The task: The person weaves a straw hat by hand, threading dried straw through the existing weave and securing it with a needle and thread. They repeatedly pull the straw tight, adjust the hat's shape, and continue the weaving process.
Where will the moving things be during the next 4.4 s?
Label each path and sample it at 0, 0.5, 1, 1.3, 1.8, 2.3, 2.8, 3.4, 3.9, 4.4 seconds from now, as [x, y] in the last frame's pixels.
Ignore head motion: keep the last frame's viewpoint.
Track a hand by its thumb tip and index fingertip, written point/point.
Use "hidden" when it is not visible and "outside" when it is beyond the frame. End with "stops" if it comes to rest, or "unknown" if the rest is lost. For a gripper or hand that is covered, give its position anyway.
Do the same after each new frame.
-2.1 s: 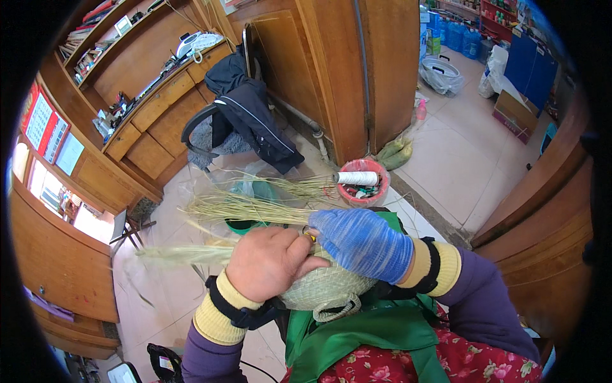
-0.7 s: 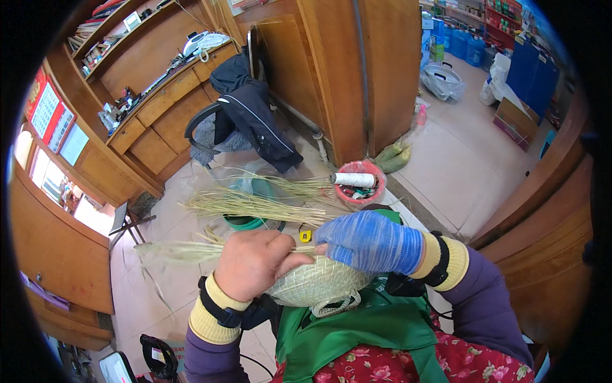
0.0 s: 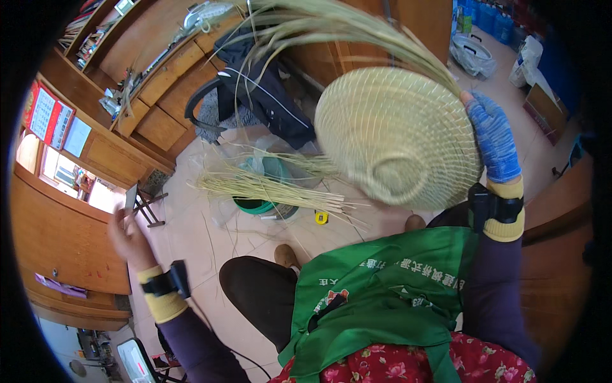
woven straw hat: [397, 139] [403, 141] [407, 141] [407, 140] [407, 138] [402, 137] [401, 133] [414, 132] [452, 123] [422, 121]
dried straw strand: hidden hidden hidden hidden hidden hidden hidden [312, 191] [299, 160] [323, 159]
left hand: [127, 210]/[116, 203] [299, 248]/[297, 246] [328, 223]/[331, 219] [326, 210]/[330, 205] [329, 203]/[334, 192] [350, 204]/[350, 200] [345, 197]/[346, 197] [338, 199]/[333, 198] [283, 170]/[281, 166] [369, 155]/[364, 151]
right hand: [462, 102]/[455, 92] [437, 124]/[436, 128] [440, 128]/[437, 131] [439, 127]/[437, 130] [432, 125]/[431, 129] [425, 126]/[425, 128] [423, 127]/[426, 124] [436, 128]/[438, 127] [487, 128]/[486, 128] [450, 116]/[449, 121]

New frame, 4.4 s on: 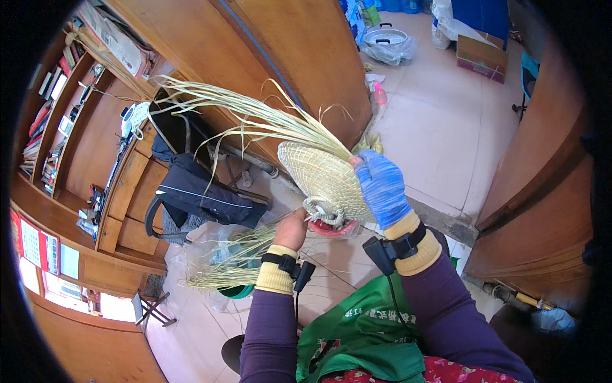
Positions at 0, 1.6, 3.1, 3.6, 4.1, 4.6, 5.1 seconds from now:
woven straw hat: [327, 180] [332, 195] [319, 205] [287, 229] [266, 371] [267, 379] [269, 382]
dried straw strand: hidden hidden [243, 271] [220, 295] [186, 382] outside outside
left hand: [308, 218]/[302, 216] outside/[96, 365] [277, 266]/[283, 260] [229, 301]/[227, 289] [218, 378]/[214, 375] outside/[231, 380] outside/[237, 381]
right hand: [354, 159]/[358, 162] [345, 164]/[351, 163] [337, 173]/[342, 173] [322, 204]/[323, 194] [271, 355]/[272, 343] [275, 369]/[274, 358] [277, 373]/[278, 358]

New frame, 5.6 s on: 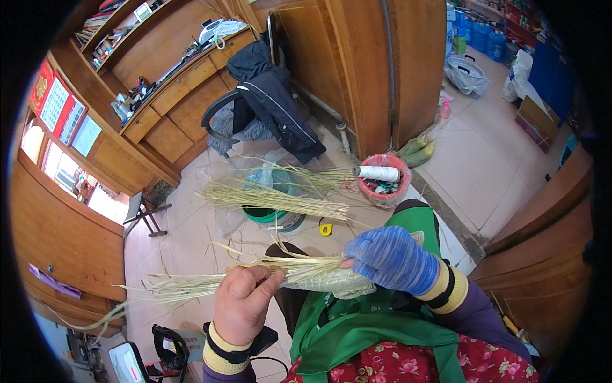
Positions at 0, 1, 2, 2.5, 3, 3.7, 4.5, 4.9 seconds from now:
woven straw hat: [327, 280] [340, 279] [334, 273] [359, 278] [361, 267] [366, 259] [352, 271] [350, 272]
needle with white thread: hidden hidden hidden hidden [339, 205] [385, 157] [358, 249] [356, 246]
left hand: [268, 293]/[280, 273] [307, 283]/[320, 258] [210, 224]/[202, 211] [349, 264]/[343, 236] [340, 250]/[341, 246] [340, 243]/[342, 236] [341, 250]/[344, 242] [343, 252]/[346, 243]
right hand: [343, 267]/[344, 254] [339, 266]/[344, 256] [344, 247]/[347, 241] [354, 250]/[349, 242] [334, 190]/[323, 197] [393, 162]/[397, 154] [372, 263]/[365, 246] [360, 265]/[355, 248]

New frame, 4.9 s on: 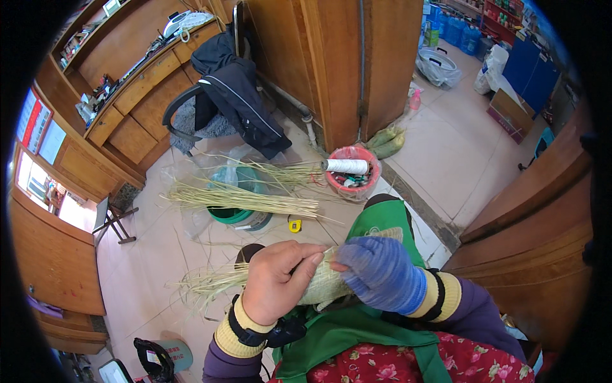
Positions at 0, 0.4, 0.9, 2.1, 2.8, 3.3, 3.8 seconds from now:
woven straw hat: [327, 281] [333, 289] [329, 286] [362, 284] [366, 284] [357, 290] [349, 281]
needle with white thread: [332, 253] [331, 257] hidden [353, 173] [389, 145] [330, 263] [327, 256]
left hand: [318, 260]/[321, 250] [324, 267]/[329, 255] [369, 346]/[394, 331] [324, 299]/[336, 285] [316, 300]/[323, 291] [323, 288]/[329, 278] [317, 274]/[316, 268]
right hand: [337, 272]/[331, 255] [341, 274]/[336, 263] [378, 312]/[360, 310] [366, 89]/[362, 91] [414, 58]/[407, 59] [344, 249]/[331, 251] [334, 263]/[326, 251]

